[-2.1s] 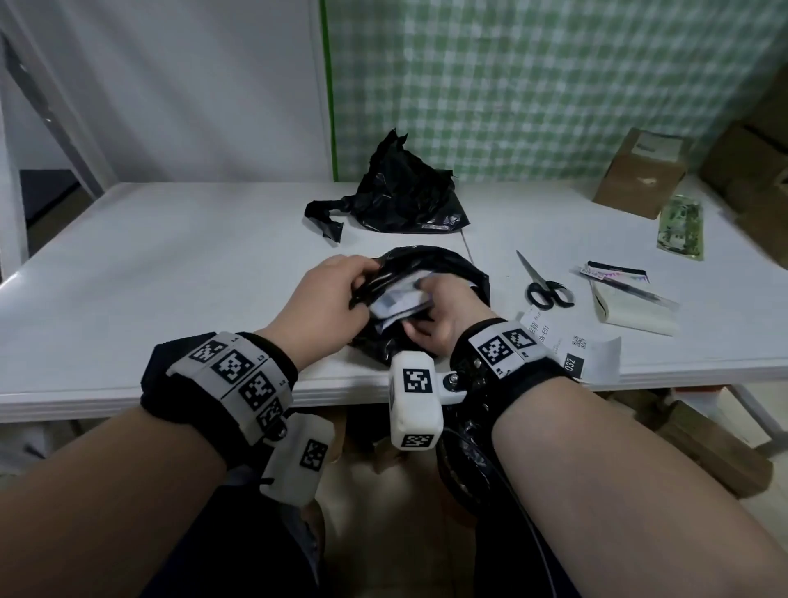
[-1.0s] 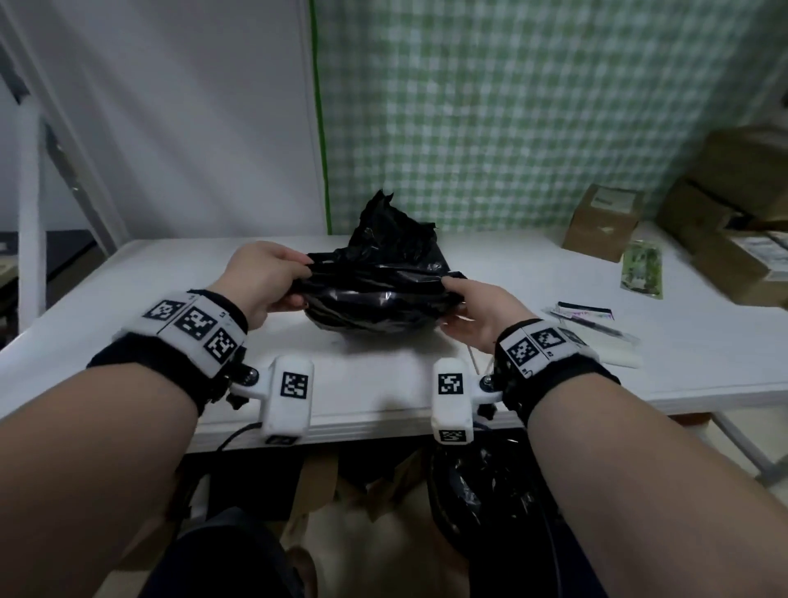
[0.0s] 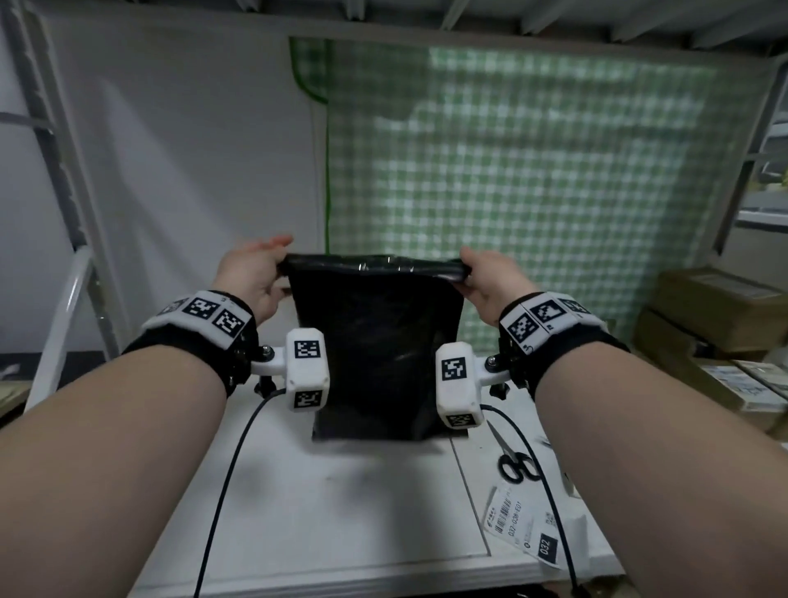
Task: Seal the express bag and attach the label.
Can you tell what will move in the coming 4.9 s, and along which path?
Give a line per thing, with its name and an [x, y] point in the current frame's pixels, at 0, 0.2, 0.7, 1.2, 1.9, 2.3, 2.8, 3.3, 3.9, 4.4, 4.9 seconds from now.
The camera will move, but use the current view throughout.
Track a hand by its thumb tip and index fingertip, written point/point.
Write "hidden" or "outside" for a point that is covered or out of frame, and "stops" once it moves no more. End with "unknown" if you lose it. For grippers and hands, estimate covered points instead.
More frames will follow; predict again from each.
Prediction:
flat black express bag: [376, 345] [371, 326] [376, 449] [377, 488] [374, 501] [382, 496] [376, 503] [375, 501] [369, 508] stops
left hand: [286, 257]/[298, 241] [278, 274]/[286, 262] [286, 477]/[303, 476] [282, 570]/[288, 565] [313, 496]/[307, 501] [384, 420]/[387, 400] [372, 496]/[381, 435] [336, 555]/[354, 513] [272, 571]/[281, 558] [260, 585]/[275, 559] [244, 595]/[272, 561]
right hand: [456, 251]/[459, 253] [451, 279]/[455, 283] [459, 471]/[451, 460] [463, 515]/[474, 519] [442, 483]/[450, 490] [395, 417]/[399, 400] [385, 487]/[398, 430] [411, 532]/[407, 505] [334, 584]/[337, 574] outside/[268, 588] outside

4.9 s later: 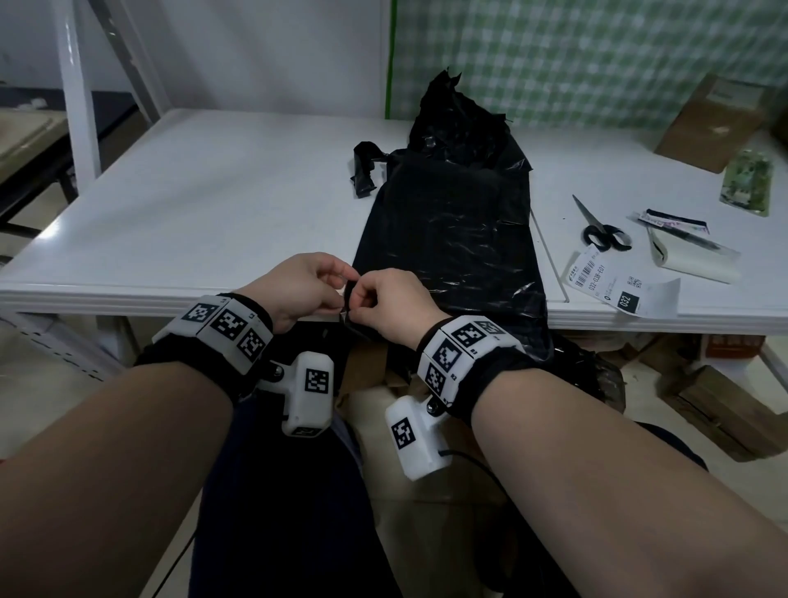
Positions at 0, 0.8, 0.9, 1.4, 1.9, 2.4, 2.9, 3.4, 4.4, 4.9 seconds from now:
flat black express bag: [453, 247] [452, 244] [452, 244] [450, 230] [459, 234] [455, 232] [461, 245] [454, 235] stops
left hand: [334, 306]/[358, 282] [340, 302]/[359, 280] [342, 302]/[359, 279] [335, 299]/[365, 283] [438, 298]/[460, 277] [434, 300]/[457, 282] [409, 279]/[442, 270] [332, 302]/[369, 272] [371, 231]/[370, 252] [381, 239]/[367, 254]
right hand: [350, 312]/[350, 312] [343, 313]/[347, 311] [345, 314]/[350, 314] [414, 260]/[422, 263] [457, 314]/[467, 314] [575, 240]/[584, 248] [571, 301]/[559, 266] [556, 286]/[536, 286] [541, 257]/[539, 278] [540, 273]/[536, 295]

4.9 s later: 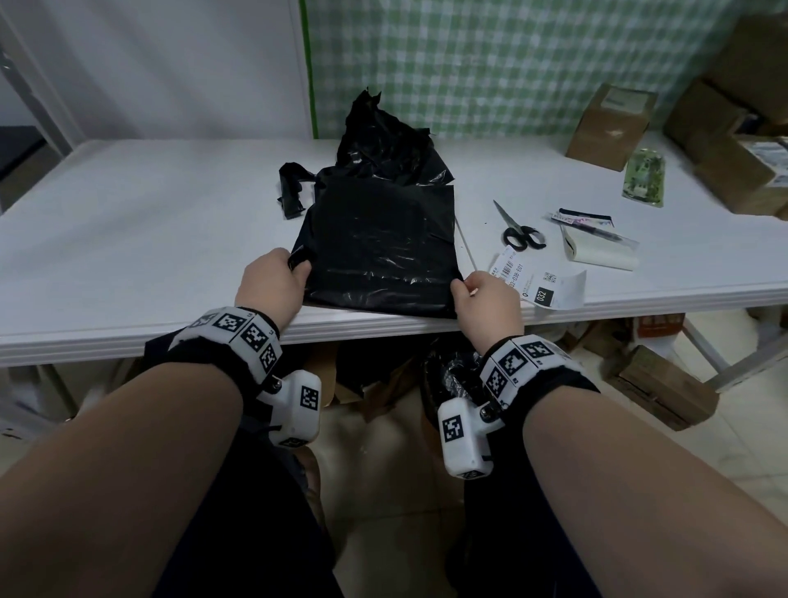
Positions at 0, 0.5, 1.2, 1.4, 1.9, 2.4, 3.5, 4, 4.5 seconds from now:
white shipping label: [538, 282] [538, 282] [538, 282] [538, 282] [538, 282] [521, 279] [388, 203] [382, 229] [383, 234]
left hand: [305, 259]/[292, 274] [290, 273]/[276, 246] [358, 298]/[348, 265] [355, 296]/[334, 261] [350, 294]/[311, 262] [377, 263]/[364, 252] [367, 213]/[376, 193] [360, 220]/[369, 219] [404, 214]/[397, 203]
right hand: [460, 278]/[460, 298] [471, 286]/[472, 282] [412, 294]/[412, 277] [432, 294]/[434, 274] [460, 295]/[461, 295] [569, 291]/[589, 275] [445, 167]/[442, 144] [398, 221]/[386, 207] [404, 226]/[399, 214]

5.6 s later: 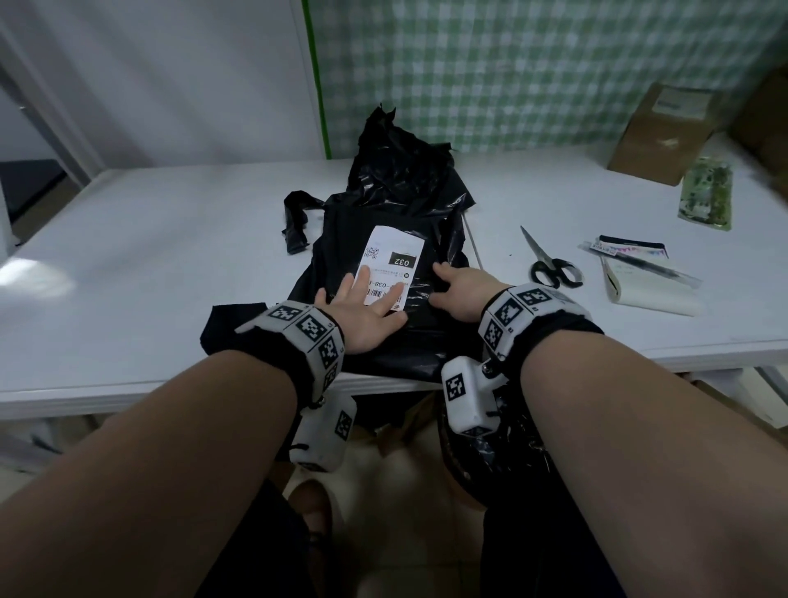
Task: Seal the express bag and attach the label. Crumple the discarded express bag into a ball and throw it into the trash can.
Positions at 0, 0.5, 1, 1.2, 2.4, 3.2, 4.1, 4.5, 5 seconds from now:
flat black express bag: [388, 296] [390, 300] [378, 285] [349, 278] [381, 224] [388, 272] [404, 284] stops
white shipping label: [388, 268] [387, 273] [383, 276] [386, 272] [406, 245] [400, 276] stops
torn crumpled black express bag: [401, 166] [401, 166] [401, 166] [401, 166] [401, 166] [401, 166] [402, 123] [402, 68] [404, 18]
left hand: [404, 315]/[400, 286] [386, 341]/[375, 307] [318, 297]/[309, 302] [246, 259]/[242, 249] [355, 262]/[369, 259] [312, 221]/[309, 222] [428, 150]/[429, 168] [435, 135]/[434, 133] [428, 52]/[431, 17]
right hand: [431, 294]/[437, 257] [403, 351]/[421, 295] [421, 325]/[416, 322] [428, 262]/[418, 270] [443, 230]/[442, 225] [435, 223]/[447, 227] [417, 178]/[421, 168] [408, 156]/[414, 119] [436, 73]/[464, 4]

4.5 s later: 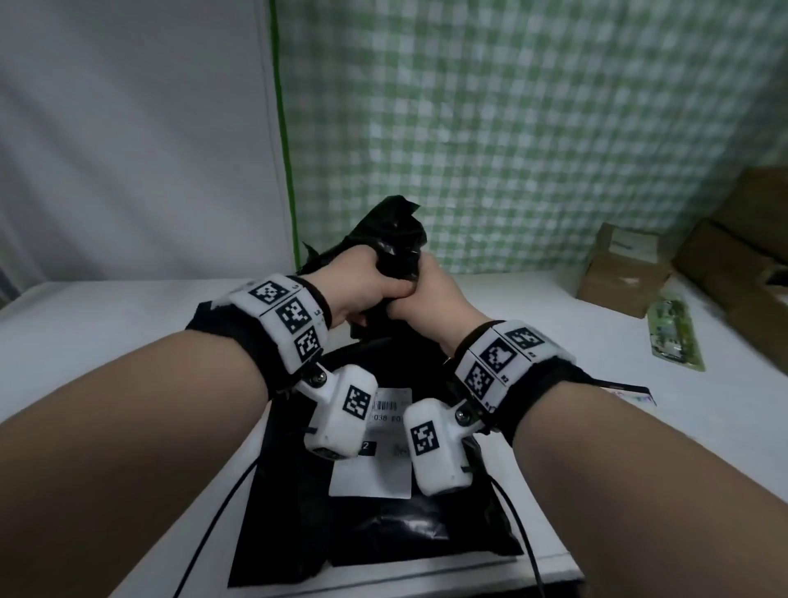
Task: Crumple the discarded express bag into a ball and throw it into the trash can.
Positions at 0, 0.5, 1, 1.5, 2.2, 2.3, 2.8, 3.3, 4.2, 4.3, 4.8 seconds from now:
torn crumpled black express bag: [384, 247] hidden hidden hidden hidden hidden hidden hidden outside outside outside
left hand: [415, 287]/[413, 284] [413, 235]/[415, 200] [366, 271]/[409, 279] [394, 292]/[439, 301] [488, 571]/[492, 519] [487, 576]/[490, 552] outside/[573, 578] outside outside/[486, 565] outside/[483, 568] outside/[473, 587]
right hand: [386, 306]/[392, 266] [421, 254]/[447, 188] [419, 295]/[419, 262] [482, 330]/[444, 341] [512, 486]/[486, 448] [521, 495]/[532, 443] [604, 552]/[547, 542] outside outside outside outside

